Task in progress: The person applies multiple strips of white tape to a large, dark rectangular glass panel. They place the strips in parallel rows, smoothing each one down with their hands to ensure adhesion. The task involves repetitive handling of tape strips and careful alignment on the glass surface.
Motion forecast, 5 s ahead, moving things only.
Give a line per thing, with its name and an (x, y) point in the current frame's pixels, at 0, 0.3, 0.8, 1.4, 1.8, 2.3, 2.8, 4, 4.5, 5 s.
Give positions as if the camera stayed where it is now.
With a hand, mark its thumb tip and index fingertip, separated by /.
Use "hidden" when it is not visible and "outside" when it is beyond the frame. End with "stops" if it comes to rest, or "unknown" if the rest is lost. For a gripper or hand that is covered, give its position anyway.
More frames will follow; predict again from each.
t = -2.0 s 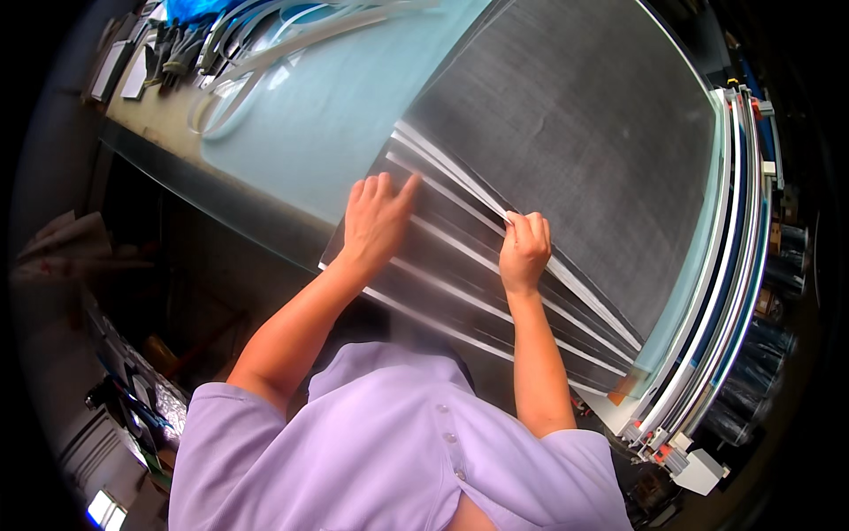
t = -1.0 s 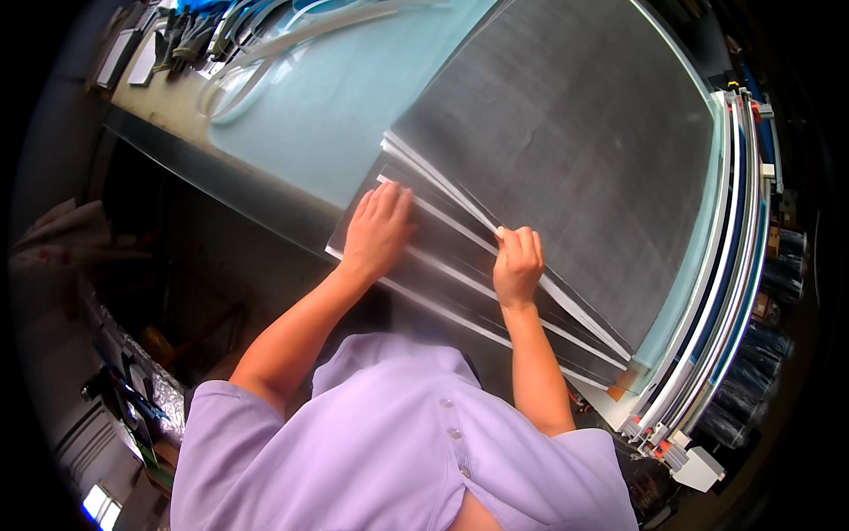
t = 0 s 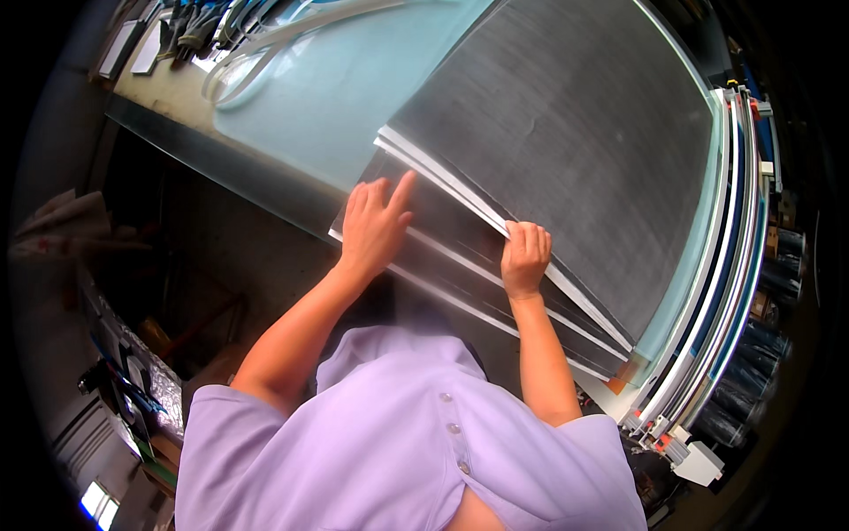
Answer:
stack of dark sheets with white edges: (550, 170) (555, 175) (551, 185) (557, 194) (550, 192) (559, 200) (563, 185) (618, 198) (594, 173) (566, 175)
left hand: (407, 217)/(411, 177) (407, 245)/(412, 207) (374, 244)/(382, 221) (407, 263)/(417, 227) (404, 262)/(402, 244) (377, 285)/(380, 274) (337, 235)/(325, 225) (425, 275)/(431, 286) (424, 273)/(422, 283) (405, 269)/(407, 264)
right hand: (511, 228)/(511, 224) (543, 234)/(542, 237) (492, 260)/(492, 257) (516, 259)/(514, 264) (473, 295)/(472, 298) (474, 312)/(481, 288) (579, 350)/(586, 349) (633, 352)/(633, 336) (624, 361)/(625, 351) (605, 366)/(601, 360)

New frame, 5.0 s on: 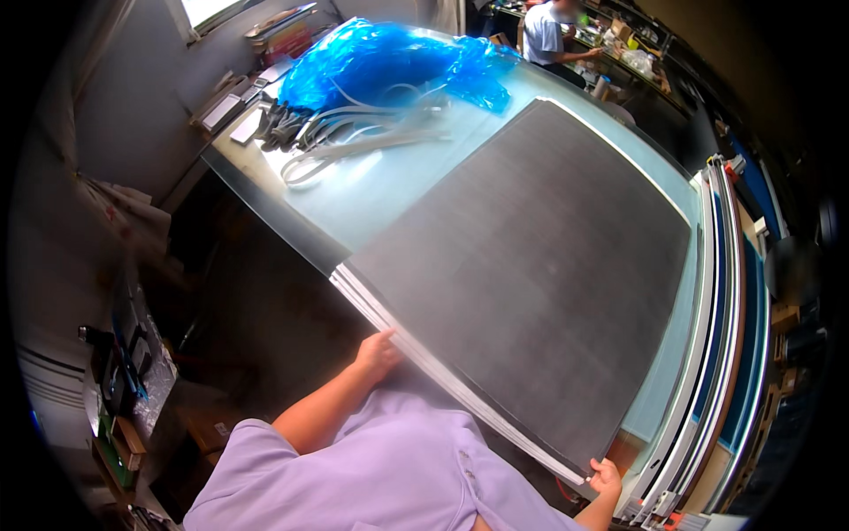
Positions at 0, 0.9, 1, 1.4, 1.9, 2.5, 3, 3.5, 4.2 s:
stack of dark sheets with white edges: (531, 265) (569, 274) (565, 276) (551, 267) (540, 237) (564, 253) (578, 274) (579, 281) (576, 264)
left hand: (392, 328)/(397, 331) (374, 297)/(374, 261) (370, 286)/(378, 255) (414, 198)/(430, 181) (397, 196)/(394, 207) (421, 297)/(418, 298) (378, 233)/(375, 243) (344, 241)/(341, 250) (364, 248)/(362, 249)
right hand: (595, 456)/(590, 451) (603, 453)/(609, 442) (583, 469)/(592, 456) (497, 461)/(504, 456) (449, 319)/(449, 322) (446, 353)/(431, 354) (623, 449)/(617, 449) (632, 406)/(632, 420) (634, 428)/(636, 427)

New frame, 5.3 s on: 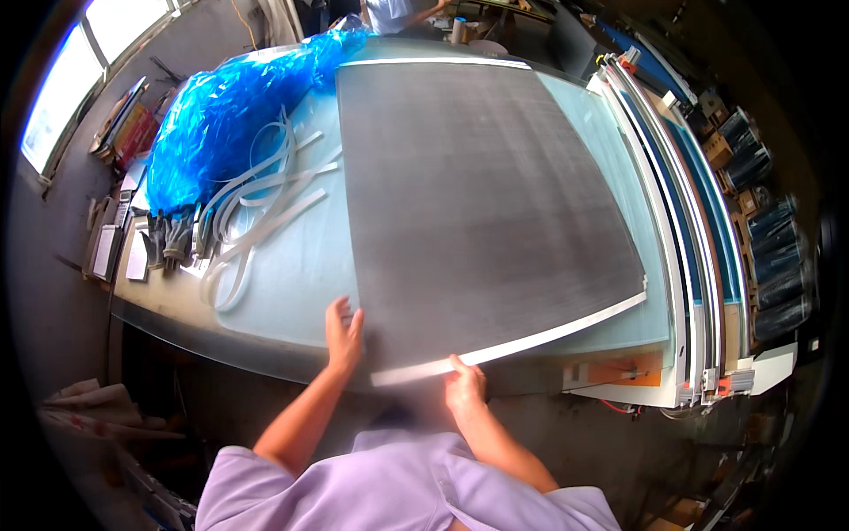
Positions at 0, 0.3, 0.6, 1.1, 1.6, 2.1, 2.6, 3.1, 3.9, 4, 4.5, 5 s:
stack of dark sheets with white edges: (471, 199) (466, 200) (486, 215) (486, 240) (472, 256) (471, 257) (472, 259) (464, 255) (454, 246) (454, 244) (461, 242) (465, 258)
left hand: (358, 312)/(345, 297) (353, 347)/(345, 345) (363, 351)/(356, 345) (314, 342)/(314, 338) (331, 333)/(326, 339) (313, 338)/(321, 333) (319, 341)/(324, 338) (329, 325)/(334, 334) (328, 327)/(330, 323) (326, 327)/(330, 323) (323, 335)/(326, 328) (320, 338)/(319, 332)
right hand: (451, 355)/(459, 359) (487, 351)/(481, 353) (561, 323)/(558, 321) (516, 374)/(518, 372) (488, 375)/(493, 363) (506, 357)/(503, 355) (477, 377)/(478, 355) (483, 363)/(477, 350) (484, 349)/(485, 350) (486, 351)/(486, 352) (487, 354)/(481, 354) (470, 359)/(470, 345)

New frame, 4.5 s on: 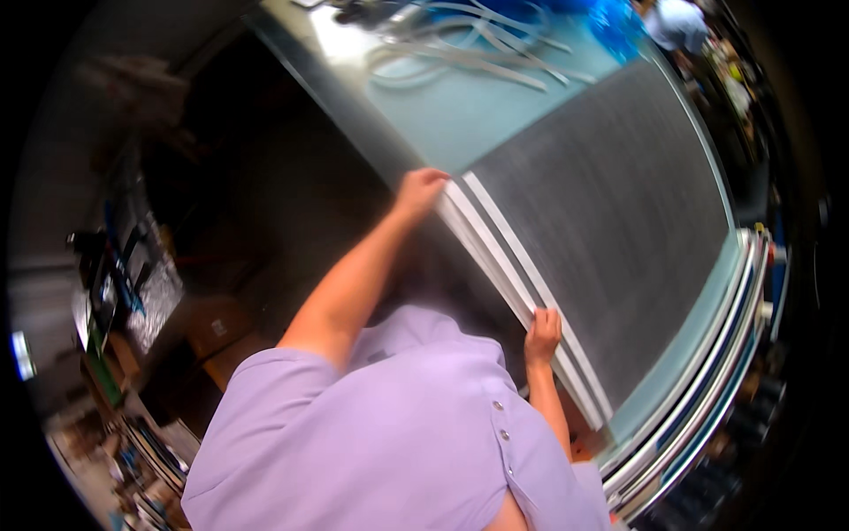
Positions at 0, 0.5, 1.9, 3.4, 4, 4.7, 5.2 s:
stack of dark sheets with white edges: (610, 226) (601, 238) (602, 250) (601, 242) (604, 239) (601, 242) (607, 237)
left hand: (442, 180)/(447, 177) (438, 180)/(441, 175) (445, 182)/(445, 173) (462, 239)/(460, 243) (468, 237)/(462, 243) (467, 247)/(465, 246) (465, 243)/(458, 251)
right hand: (539, 318)/(536, 313) (527, 309)/(540, 298) (544, 294)/(546, 273) (546, 291)/(546, 290) (511, 313)/(522, 304) (534, 303)/(539, 286) (552, 291)/(558, 275)

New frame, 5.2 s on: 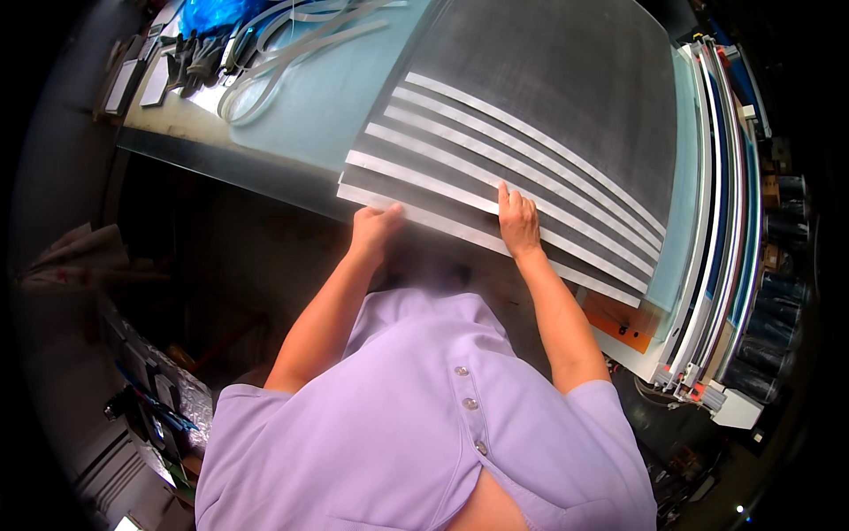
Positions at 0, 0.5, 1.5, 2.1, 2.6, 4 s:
stack of dark sheets with white edges: (531, 119) (531, 119) (532, 119) (525, 120) (548, 142) (563, 129)
left hand: (397, 207)/(397, 218) (404, 214)/(385, 179) (418, 214)/(418, 220) (407, 223)/(408, 232) (402, 221)/(400, 228) (393, 221)/(391, 229)
right hand: (508, 201)/(504, 183) (502, 237)/(495, 217) (493, 221)/(491, 197) (486, 207)/(485, 192) (504, 257)/(506, 241) (552, 244)/(550, 252)

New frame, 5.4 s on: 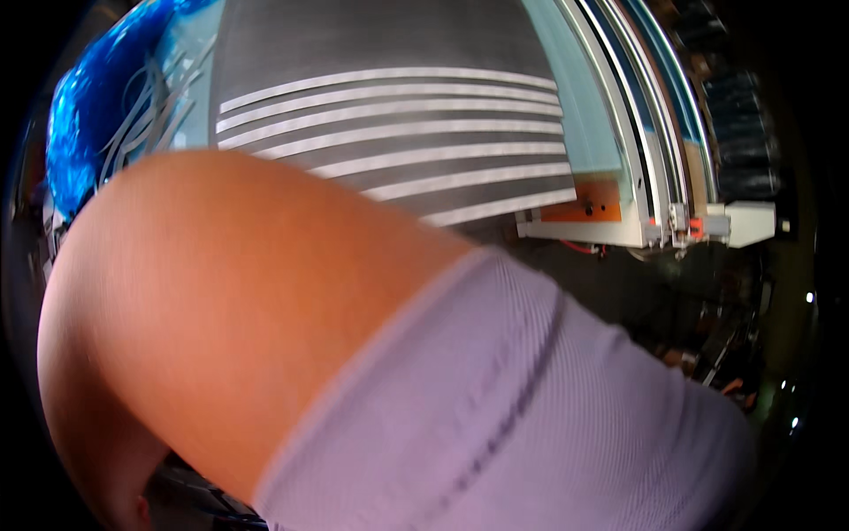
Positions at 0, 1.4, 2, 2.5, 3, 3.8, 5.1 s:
stack of dark sheets with white edges: (385, 80) (360, 86) (364, 63) (400, 46) (430, 45) (414, 37) (414, 37)
long thin gray strip: hidden hidden hidden (589, 58) (608, 68) (606, 85) (614, 75)
left hand: (284, 256)/(289, 256) (283, 257)/(295, 273) (296, 212)/(272, 185) (282, 212)/(264, 187) (396, 205)/(388, 173) (394, 200)/(382, 175) (588, 180)/(577, 182)
right hand: (175, 459)/(170, 435) (487, 166)/(494, 140) (484, 169)/(495, 141) (474, 165)/(491, 140) (612, 148)/(616, 146) (597, 174)/(603, 176) (604, 188)/(596, 178)

